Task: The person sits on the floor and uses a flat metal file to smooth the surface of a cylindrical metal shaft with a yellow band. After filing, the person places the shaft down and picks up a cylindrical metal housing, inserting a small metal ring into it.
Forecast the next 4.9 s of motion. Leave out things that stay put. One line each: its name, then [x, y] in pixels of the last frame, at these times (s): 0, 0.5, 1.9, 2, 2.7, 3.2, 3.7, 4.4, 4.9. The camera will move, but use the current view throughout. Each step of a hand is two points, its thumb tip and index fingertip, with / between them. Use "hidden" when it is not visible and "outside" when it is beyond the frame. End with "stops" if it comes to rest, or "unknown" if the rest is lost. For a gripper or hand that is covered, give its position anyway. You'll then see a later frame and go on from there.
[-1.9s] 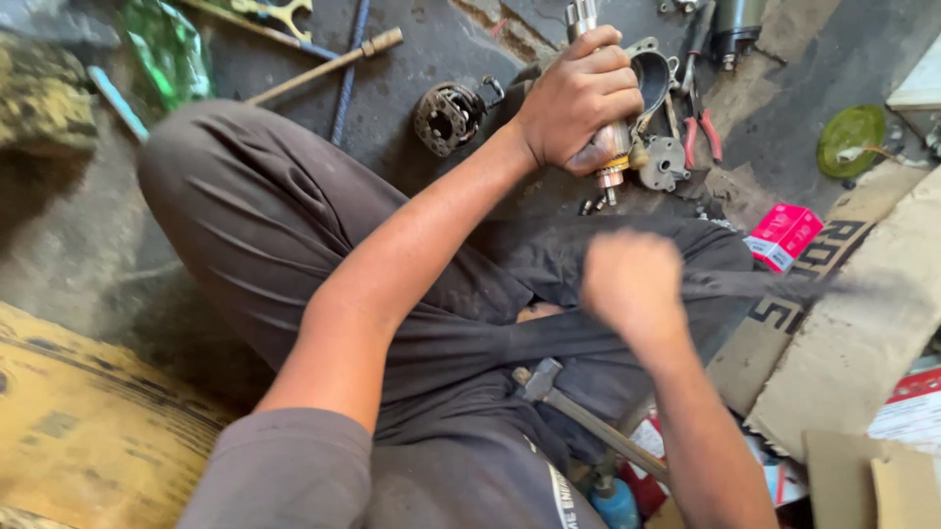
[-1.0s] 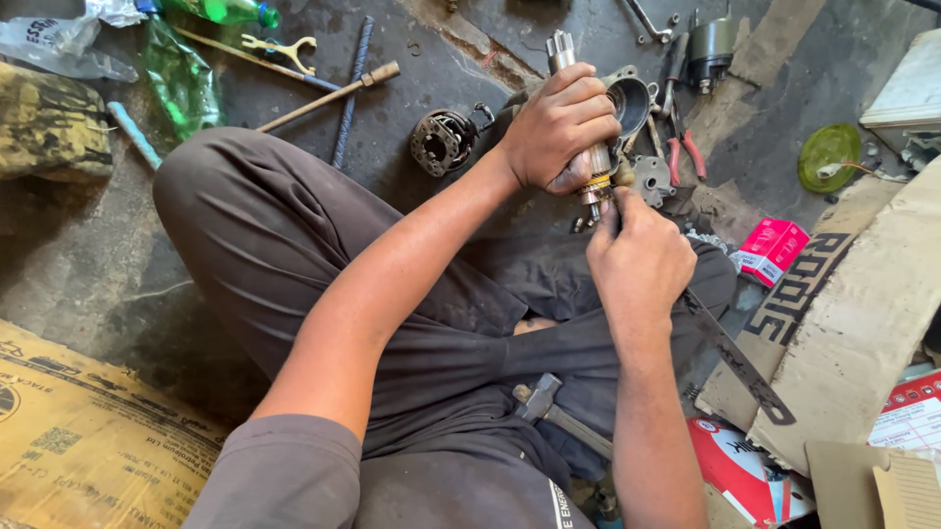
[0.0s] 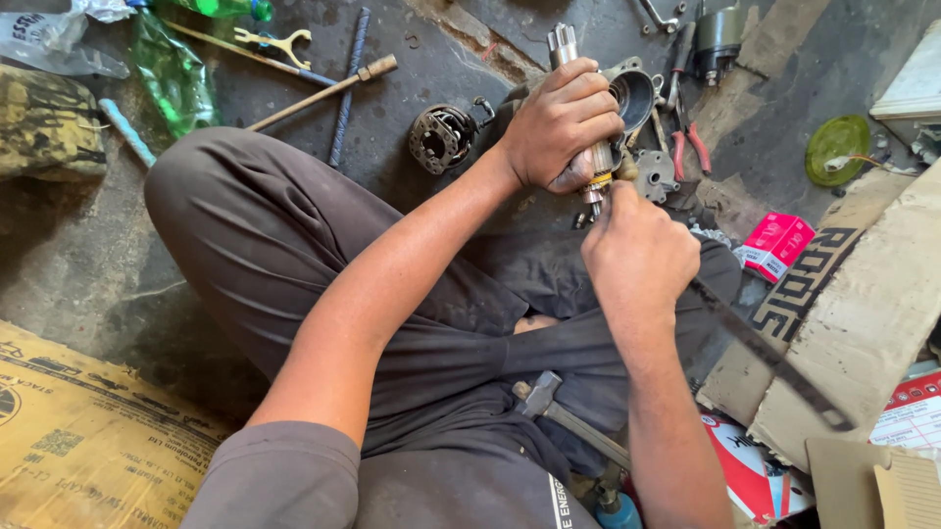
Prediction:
flat metal file blade: [720, 312] [739, 380] [724, 371] [735, 356] [693, 307] [703, 316] [665, 328] [614, 345] [593, 329]
left hand: [603, 167]/[611, 126] [594, 159]/[609, 112] [603, 147]/[596, 122] [597, 149]/[598, 119] [606, 152]/[598, 127] [609, 149]/[600, 129] [603, 141]/[601, 124] [618, 147]/[610, 134] [619, 117]/[627, 26]
right hand: [606, 204]/[618, 205] [648, 266]/[663, 266] [627, 262]/[639, 272] [657, 235]/[671, 229] [608, 197]/[618, 187] [601, 202]/[609, 204] [606, 298]/[617, 294] [609, 234]/[623, 218] [582, 216]/[592, 222]

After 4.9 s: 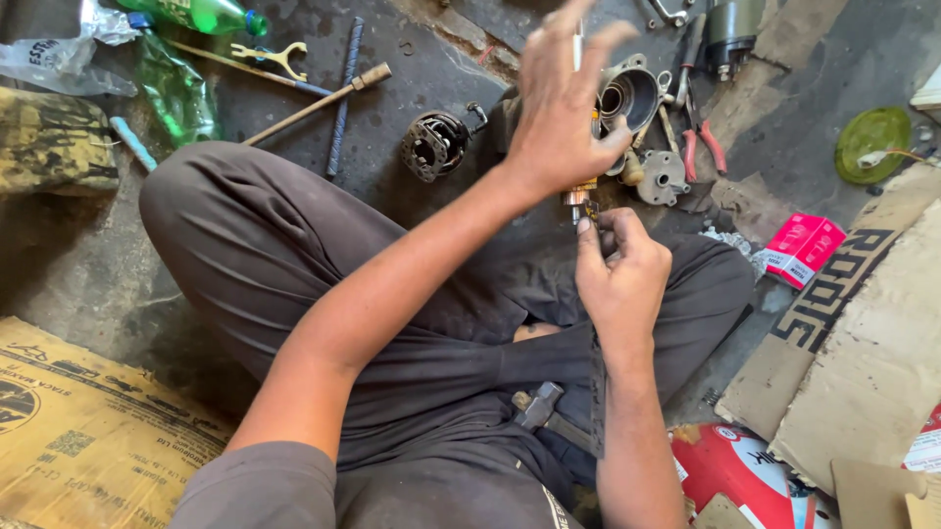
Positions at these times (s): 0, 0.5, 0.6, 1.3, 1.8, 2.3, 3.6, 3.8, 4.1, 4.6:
metal armature shaft with yellow bands: [578, 123] [575, 122] [575, 122] [582, 124] [579, 115] [581, 119] [587, 115] [586, 112] [585, 109] [586, 103]
flat metal file blade: [597, 338] [601, 344] [606, 350] [631, 352] [623, 367] [603, 341] [592, 337] [579, 332] [574, 328] [609, 323]
left hand: [623, 118]/[626, 23] [605, 121]/[554, 5] [607, 123]/[555, 4] [609, 116]/[556, 1] [609, 111]/outside [606, 118]/[567, 2] [622, 113]/[572, 8] [620, 112]/[569, 9] [618, 102]/outside [623, 97]/outside
right hand: [585, 221]/[596, 227] [584, 222]/[595, 220] [589, 221]/[599, 210] [590, 212]/[595, 202] [598, 250]/[603, 241] [586, 218]/[596, 206] [585, 205]/[590, 206] [579, 204]/[585, 203] [577, 197]/[583, 196] [586, 192]/[596, 190]

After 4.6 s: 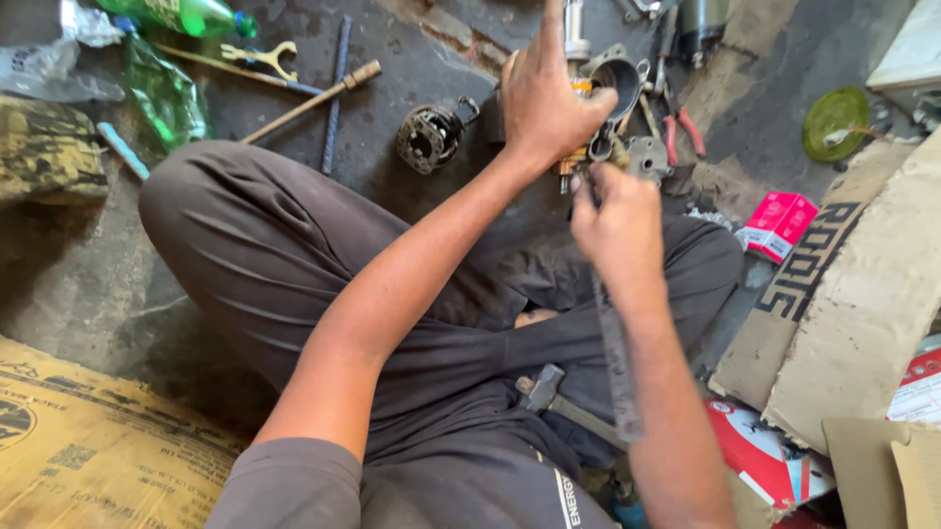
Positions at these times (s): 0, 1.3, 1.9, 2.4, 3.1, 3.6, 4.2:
flat metal file blade: [606, 304] [572, 301] [587, 306] [570, 309] [579, 314] [582, 314] [573, 306]
left hand: [605, 87]/outside [600, 88]/outside [588, 97]/outside [583, 100]/outside [587, 100]/[550, 6] [589, 99]/[556, 17] [584, 103]/outside
right hand: [577, 179]/[585, 177] [574, 189]/[582, 182] [584, 204]/[591, 189] [562, 202]/[574, 187] [567, 204]/[579, 174] [573, 217]/[580, 185] [572, 199]/[576, 177]

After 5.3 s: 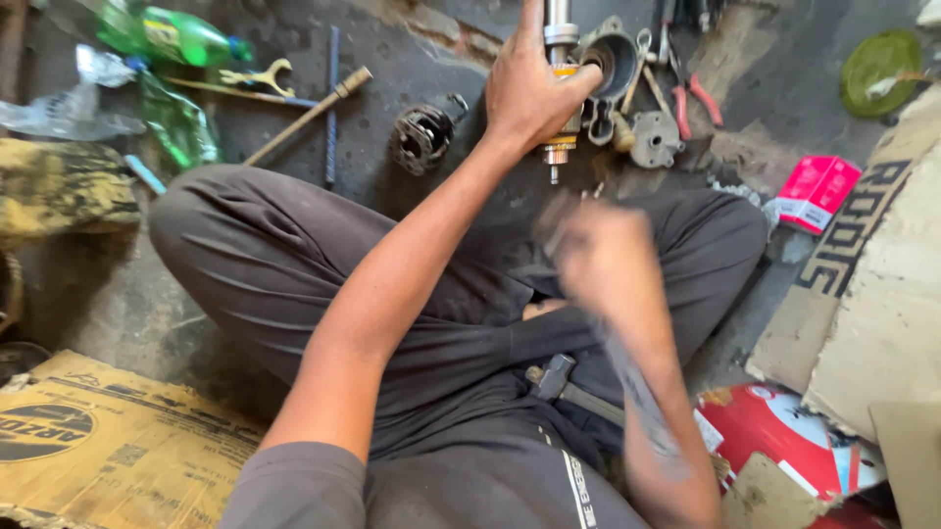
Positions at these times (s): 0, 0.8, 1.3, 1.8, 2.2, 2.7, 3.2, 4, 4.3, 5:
flat metal file blade: [617, 353] [596, 290] [599, 289] [596, 289] [592, 295] [589, 287] [610, 288] [592, 294] stops
right hand: [555, 228]/[549, 213] [582, 190]/[591, 154] [582, 180]/[587, 155] [579, 179]/[584, 157] [578, 198]/[588, 170] [574, 185]/[584, 159] [574, 170]/[577, 149] [578, 188]/[587, 163] [578, 184]/[584, 161] [575, 171]/[584, 158]

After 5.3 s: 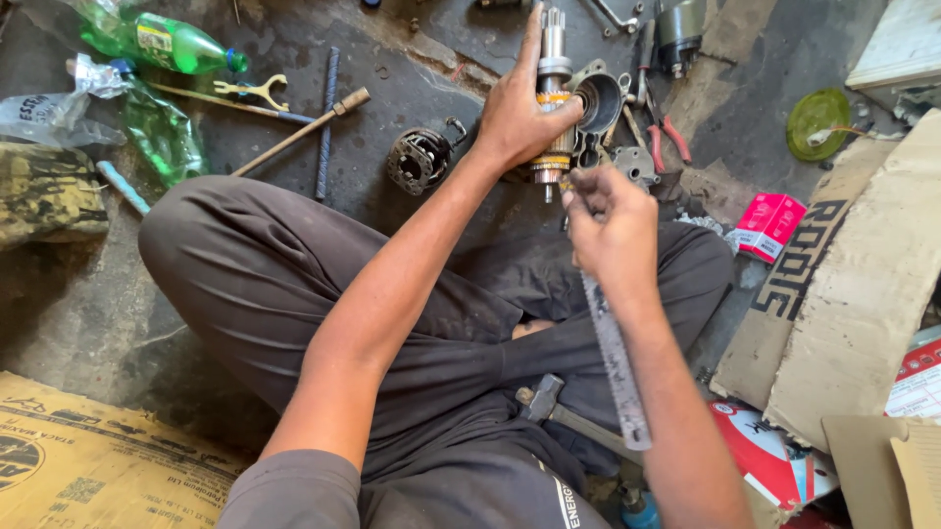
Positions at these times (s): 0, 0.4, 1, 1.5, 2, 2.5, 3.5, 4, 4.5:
flat metal file blade: [601, 313] [586, 312] [584, 309] [601, 305] [604, 310] [576, 316] [619, 314] [607, 312] [604, 335]
left hand: [576, 106]/[527, 1] [577, 103]/[526, 0] [580, 100]/[546, 28] [581, 97]/[549, 42] [572, 95]/[544, 48] [570, 97]/[524, 1] [572, 103]/[527, 10] [573, 104]/[532, 9] [572, 99]/[534, 1]
right hand: [569, 193]/[573, 181] [568, 191]/[574, 179] [568, 191]/[576, 182] [569, 183]/[579, 176] [558, 212]/[554, 202] [568, 222]/[585, 189] [566, 200]/[567, 182] [568, 192]/[569, 168] [588, 222]/[597, 198]

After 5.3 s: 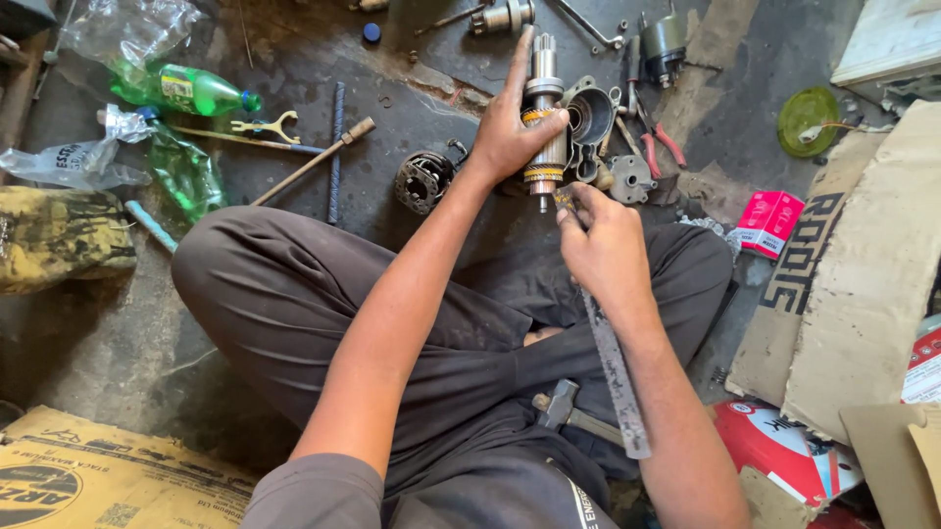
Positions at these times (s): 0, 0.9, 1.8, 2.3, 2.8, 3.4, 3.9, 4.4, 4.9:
right hand: [563, 212]/[572, 186] [563, 202]/[567, 185] [580, 208]/[577, 192] [557, 207]/[556, 191] [555, 206]/[553, 191] [558, 202]/[562, 188] [562, 199]/[563, 191] [556, 196]/[553, 189] [556, 197]/[565, 178]

